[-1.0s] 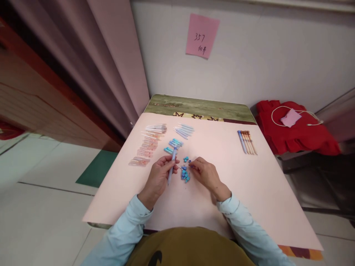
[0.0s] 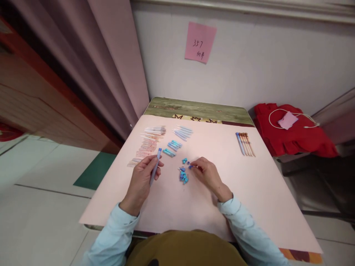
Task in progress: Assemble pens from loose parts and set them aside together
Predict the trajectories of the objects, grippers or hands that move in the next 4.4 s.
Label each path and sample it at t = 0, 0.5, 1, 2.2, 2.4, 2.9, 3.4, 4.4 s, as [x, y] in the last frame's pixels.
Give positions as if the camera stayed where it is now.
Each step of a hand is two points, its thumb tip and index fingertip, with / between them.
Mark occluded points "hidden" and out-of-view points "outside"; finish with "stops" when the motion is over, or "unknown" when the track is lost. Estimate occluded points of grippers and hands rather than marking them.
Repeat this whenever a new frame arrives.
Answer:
light blue pen: [155, 167] [173, 169] [187, 171] [184, 172] [187, 171] [187, 161] [193, 166] [195, 163]
blue pen topper: [190, 167] [197, 162] [196, 161] [191, 165] [194, 159] [186, 142] [192, 148] [192, 148]
left hand: [159, 157]/[161, 157] [177, 167]/[176, 168] [188, 171]/[188, 174] [189, 172]/[185, 176] [190, 172]/[188, 173] [188, 159]/[188, 156] [190, 147]/[194, 145] [191, 147]/[195, 146]
right hand: [195, 166]/[191, 165] [198, 159]/[197, 160] [198, 160]/[195, 159] [194, 165]/[194, 167] [196, 159]/[194, 161] [187, 179]/[189, 179] [191, 181]/[192, 186] [196, 178]/[199, 179]

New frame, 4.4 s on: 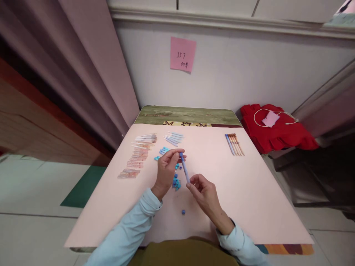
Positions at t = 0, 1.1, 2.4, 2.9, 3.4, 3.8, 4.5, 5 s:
light blue pen: [185, 169] [223, 140] [189, 176] [187, 179] [187, 179] [189, 180] [192, 179] [182, 170]
blue pen topper: [181, 154] [221, 133] [194, 164] [201, 158] [196, 162] [196, 166] [195, 164] [177, 150]
left hand: [179, 153]/[184, 152] [162, 179]/[164, 179] [190, 177]/[191, 168] [189, 178]/[191, 168] [189, 180]/[191, 168] [192, 180]/[194, 175] [193, 180]/[197, 183] [183, 165]/[186, 165]
right hand: [187, 184]/[191, 185] [228, 149]/[228, 150] [197, 162]/[193, 161] [204, 156]/[200, 156] [199, 160]/[195, 161] [198, 166]/[195, 166] [198, 163]/[194, 163] [188, 188]/[190, 188]

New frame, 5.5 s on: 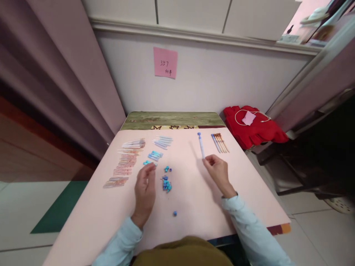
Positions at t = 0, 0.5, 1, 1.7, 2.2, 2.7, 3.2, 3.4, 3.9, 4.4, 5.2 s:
light blue pen: [201, 147] [212, 142] [189, 155] [167, 183] [178, 187] [181, 190] [180, 189] [182, 187] [172, 169] [200, 149] [213, 141]
blue pen topper: [199, 134] [210, 135] [186, 141] [169, 158] [183, 166] [187, 167] [183, 165] [183, 159] [163, 148] [197, 137] [210, 135]
left hand: [154, 172]/[154, 166] [145, 182]/[145, 178] [159, 174]/[159, 171] [168, 178]/[175, 179] [180, 188]/[184, 195] [182, 189]/[189, 197] [182, 186]/[187, 195] [184, 179]/[187, 183] [171, 162]/[173, 166] [175, 168]/[174, 165] [157, 176]/[156, 172]
right hand: [203, 160]/[205, 162] [216, 151]/[216, 151] [193, 169]/[194, 171] [184, 176]/[180, 178] [182, 173]/[175, 179] [191, 164]/[183, 163] [185, 166]/[180, 166] [184, 156]/[179, 154] [179, 179]/[184, 172] [201, 161]/[203, 162] [216, 148]/[217, 149]

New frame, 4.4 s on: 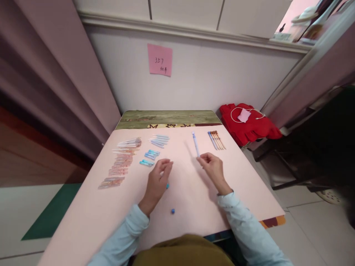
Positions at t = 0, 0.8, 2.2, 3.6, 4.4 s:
light blue pen: [196, 146] [210, 139] [210, 142] stops
blue pen topper: [194, 135] [207, 133] stops
long pale blue pen barrel: hidden hidden hidden [155, 144] [164, 146]
left hand: [172, 166]/[170, 163] [154, 174]/[153, 171] [136, 151]/[134, 149] [137, 148]/[140, 148] [139, 148]/[138, 148]
right hand: [198, 158]/[200, 160] [213, 146]/[214, 146] [196, 170]/[195, 173] [160, 148]/[160, 148] [170, 151]/[170, 153]

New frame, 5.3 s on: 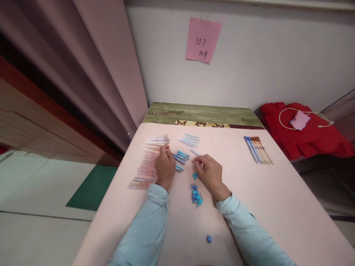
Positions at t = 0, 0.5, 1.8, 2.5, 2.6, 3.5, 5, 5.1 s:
short blue pen barrel: [180, 161] [181, 161] [198, 151] [193, 152] [192, 153] [193, 153] [185, 153] [186, 153]
left hand: [169, 150]/[170, 147] [171, 151]/[171, 150] [198, 156]/[194, 151] [189, 147]/[189, 145] [189, 147]/[189, 147] [186, 151]/[187, 152] [180, 148]/[183, 150] [181, 148]/[183, 149]
right hand: [195, 162]/[195, 162] [188, 166]/[187, 164] [205, 150]/[202, 149] [197, 156]/[194, 159] [196, 157]/[194, 160] [202, 155]/[202, 154] [201, 197]/[200, 189] [197, 203]/[194, 193]

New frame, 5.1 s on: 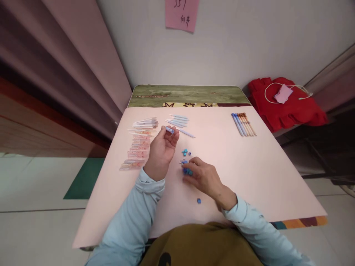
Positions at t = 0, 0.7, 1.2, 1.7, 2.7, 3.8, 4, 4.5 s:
short blue pen barrel: [170, 130] [170, 152] [171, 162] [177, 162] [201, 171] [200, 173] [202, 176] [205, 176]
left hand: [165, 126]/[167, 127] [168, 148]/[171, 149] [169, 160]/[170, 159] [175, 159]/[179, 160] [197, 167]/[197, 167] [196, 169]/[193, 170] [197, 171]/[197, 172] [205, 177]/[202, 173]
right hand: [185, 175]/[182, 167] [193, 166]/[189, 165] [195, 158]/[191, 157] [202, 143]/[199, 144] [210, 169]/[208, 167] [206, 178]/[206, 177] [205, 181]/[208, 179] [211, 180]/[210, 174]

